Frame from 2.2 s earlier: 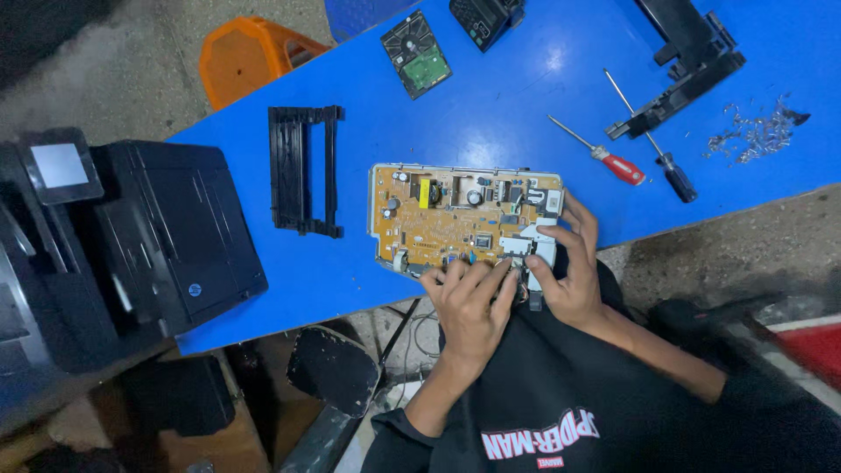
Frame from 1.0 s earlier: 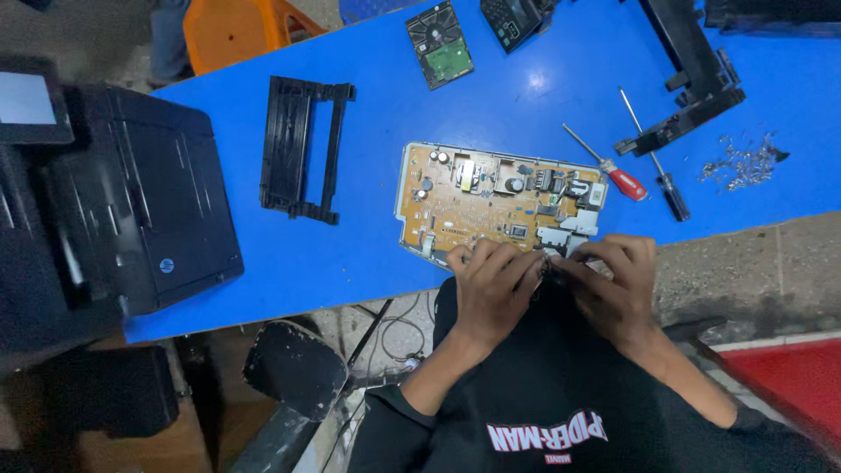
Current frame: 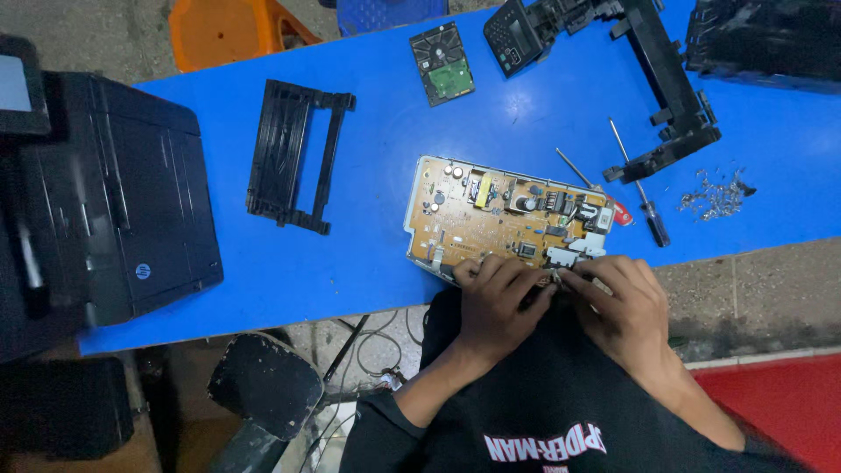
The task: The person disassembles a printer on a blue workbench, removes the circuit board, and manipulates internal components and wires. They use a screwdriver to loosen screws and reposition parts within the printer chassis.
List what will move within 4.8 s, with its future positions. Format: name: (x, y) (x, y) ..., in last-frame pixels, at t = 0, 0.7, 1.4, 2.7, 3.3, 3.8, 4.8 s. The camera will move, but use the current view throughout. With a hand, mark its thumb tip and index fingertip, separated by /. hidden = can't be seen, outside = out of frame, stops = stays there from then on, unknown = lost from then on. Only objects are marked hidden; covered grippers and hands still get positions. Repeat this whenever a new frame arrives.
left hand: (551, 287)/(547, 274) (551, 289)/(556, 273) (549, 290)/(548, 279) (557, 301)/(551, 285) (560, 306)/(556, 283) (560, 304)/(551, 286) (550, 302)/(551, 285)
right hand: (576, 296)/(565, 271) (576, 298)/(567, 278) (576, 291)/(571, 272) (575, 291)/(574, 278) (570, 299)/(576, 282) (562, 300)/(572, 289) (582, 289)/(592, 272)

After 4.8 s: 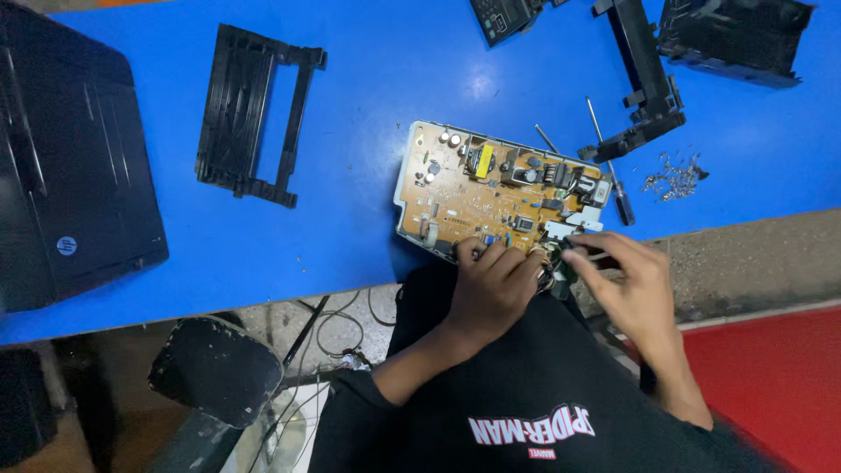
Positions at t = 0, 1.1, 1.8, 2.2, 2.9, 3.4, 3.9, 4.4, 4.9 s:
printer chassis with circuit board: (501, 200) (507, 208) (506, 207) (499, 224) (505, 188) (498, 165) (490, 157) (457, 199) (437, 189)
left hand: (538, 272)/(540, 255) (553, 276)/(559, 253) (549, 271)/(559, 252) (425, 232)/(386, 208) (431, 229)/(418, 156) (438, 153)/(415, 122) (428, 103)/(411, 90) (452, 82)/(425, 107) (479, 87)/(433, 97)
right hand: (569, 258)/(578, 240) (560, 260)/(571, 242) (556, 276)/(570, 236) (552, 285)/(564, 252) (558, 277)/(615, 163) (606, 167)/(562, 121) (567, 146)/(544, 121) (534, 200)/(488, 176) (487, 230)/(494, 189)

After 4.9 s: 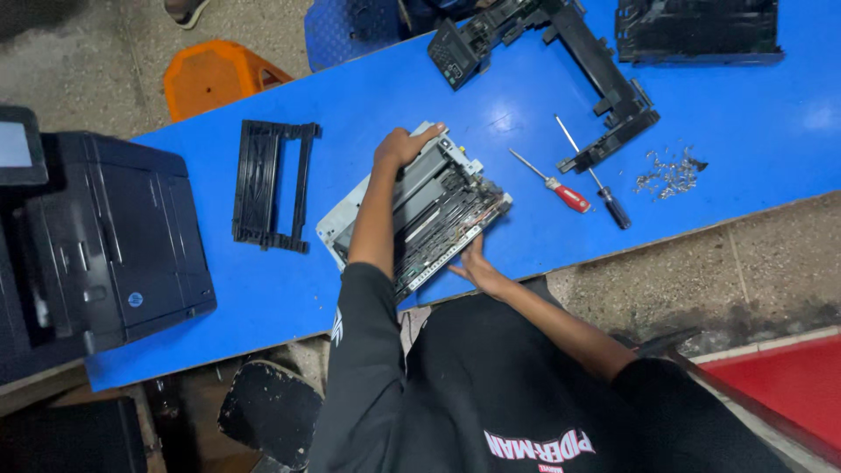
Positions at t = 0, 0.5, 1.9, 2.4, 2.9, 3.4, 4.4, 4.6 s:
printer chassis with circuit board: (418, 217) (414, 220) (407, 208) (411, 209) (387, 214) (393, 210) (387, 204) (389, 202)
red-handled screwdriver: (553, 184) (559, 188) (456, 176) (378, 132) (367, 129) (356, 124) (375, 128) (373, 128)
left hand: (444, 127)/(416, 143) (462, 268)/(439, 215) (389, 195)/(391, 154) (386, 198)/(396, 164) (407, 145)/(406, 112) (433, 138)/(449, 125) (439, 131)/(446, 123) (446, 129)/(440, 125)
right hand: (457, 245)/(471, 210) (555, 222)/(567, 188) (496, 174)/(526, 142) (438, 134)/(442, 102) (431, 123)/(430, 93) (411, 110)/(414, 79) (446, 104)/(395, 106) (440, 108)/(436, 87)

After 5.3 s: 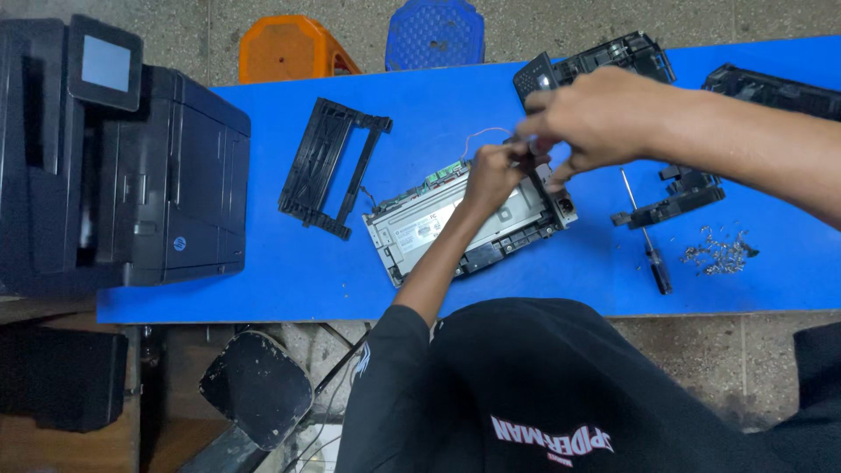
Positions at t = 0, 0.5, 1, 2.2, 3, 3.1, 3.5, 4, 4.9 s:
printer chassis with circuit board: (470, 218) (474, 222) (473, 216) (471, 213) (473, 214) (473, 214) (484, 209) (500, 204) (493, 210)
red-handled screwdriver: (541, 145) (553, 135) (661, 218) hidden (616, 250) (619, 249) (653, 218) (375, 192) hidden
left hand: (540, 164)/(539, 154) (544, 161)/(532, 147) (545, 231)/(562, 220) (391, 241)/(378, 230) (390, 242)/(370, 229) (385, 238)/(370, 223) (380, 227)/(392, 213) (394, 222)/(406, 202) (410, 222)/(403, 214)
right hand: (566, 178)/(539, 147) (560, 158)/(544, 127) (706, 216)/(702, 194) (537, 176)/(550, 163) (629, 258)/(646, 244) (621, 269)/(631, 255) (672, 231)/(728, 221) (372, 199)/(351, 169) (403, 225)/(387, 238)

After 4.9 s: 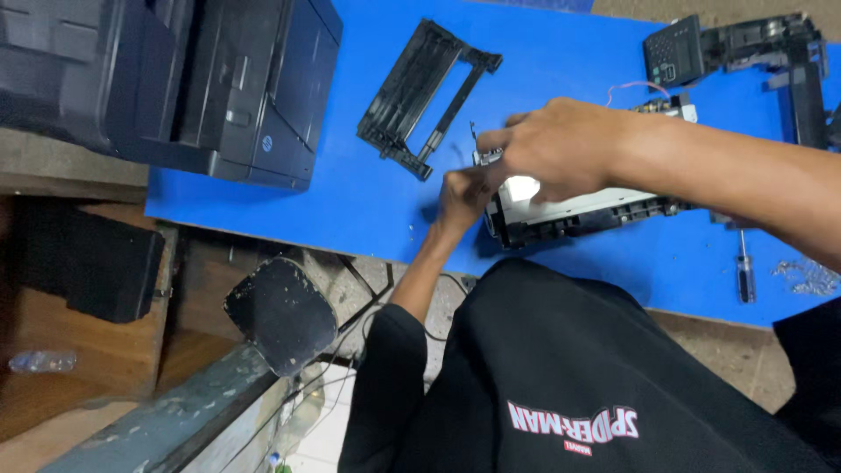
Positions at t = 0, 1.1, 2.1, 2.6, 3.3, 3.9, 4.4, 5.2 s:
red-handled screwdriver: hidden hidden hidden (794, 210) (687, 235) hidden hidden hidden
gray metal cover plate with labels: (578, 197) (578, 197) (578, 197) (578, 197) (578, 197) (589, 183) (582, 182) (579, 187)
long gray metal bracket: (591, 149) (591, 149) (591, 149) (591, 149) (591, 149) (590, 144) (582, 129) (385, 173)
left hand: (500, 178)/(498, 168) (494, 181)/(490, 178) (476, 169)/(473, 158) (440, 227)/(443, 225) (473, 202)/(463, 187) (489, 204)/(466, 183) (490, 199)/(461, 177) (330, 246)/(328, 236)
right hand: (531, 173)/(505, 184) (498, 193)/(516, 168) (525, 165)/(512, 151) outside (731, 209)/(743, 193) (679, 161)/(691, 161) (678, 146)/(689, 138) (572, 230)/(546, 156)

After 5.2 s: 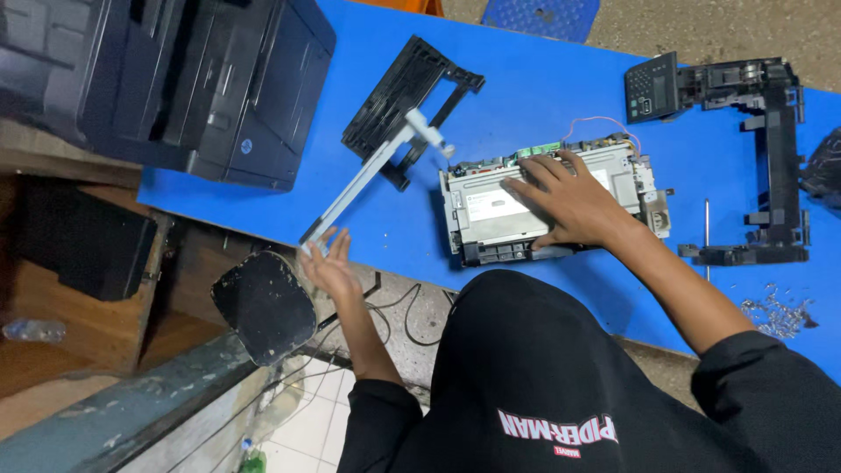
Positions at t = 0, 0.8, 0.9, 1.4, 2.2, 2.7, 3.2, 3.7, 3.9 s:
printer chassis with circuit board: (552, 201) (552, 201) (552, 201) (552, 201) (571, 188) (586, 184) (581, 188) (575, 197) (579, 203)
gray metal cover plate with labels: (541, 205) (358, 244) (346, 244) (335, 212) (387, 180) stops
long gray metal bracket: (365, 176) (317, 221) (317, 215) (323, 210) (374, 111) stops
left hand: (308, 242)/(309, 232) (303, 273)/(312, 259) (320, 260)/(316, 265) (328, 251)/(347, 238) (648, 113)/(648, 100) (647, 130)/(643, 126) (637, 135)/(630, 133) (621, 159)/(622, 156) (627, 160)/(627, 159)
right hand: (535, 246)/(511, 173) (335, 278)/(338, 227) (318, 256)/(342, 213) (336, 285)/(321, 249) (653, 165)/(655, 144) (656, 164)/(660, 149) (663, 161)/(666, 146) (662, 165)/(653, 139) (650, 153)/(651, 138)

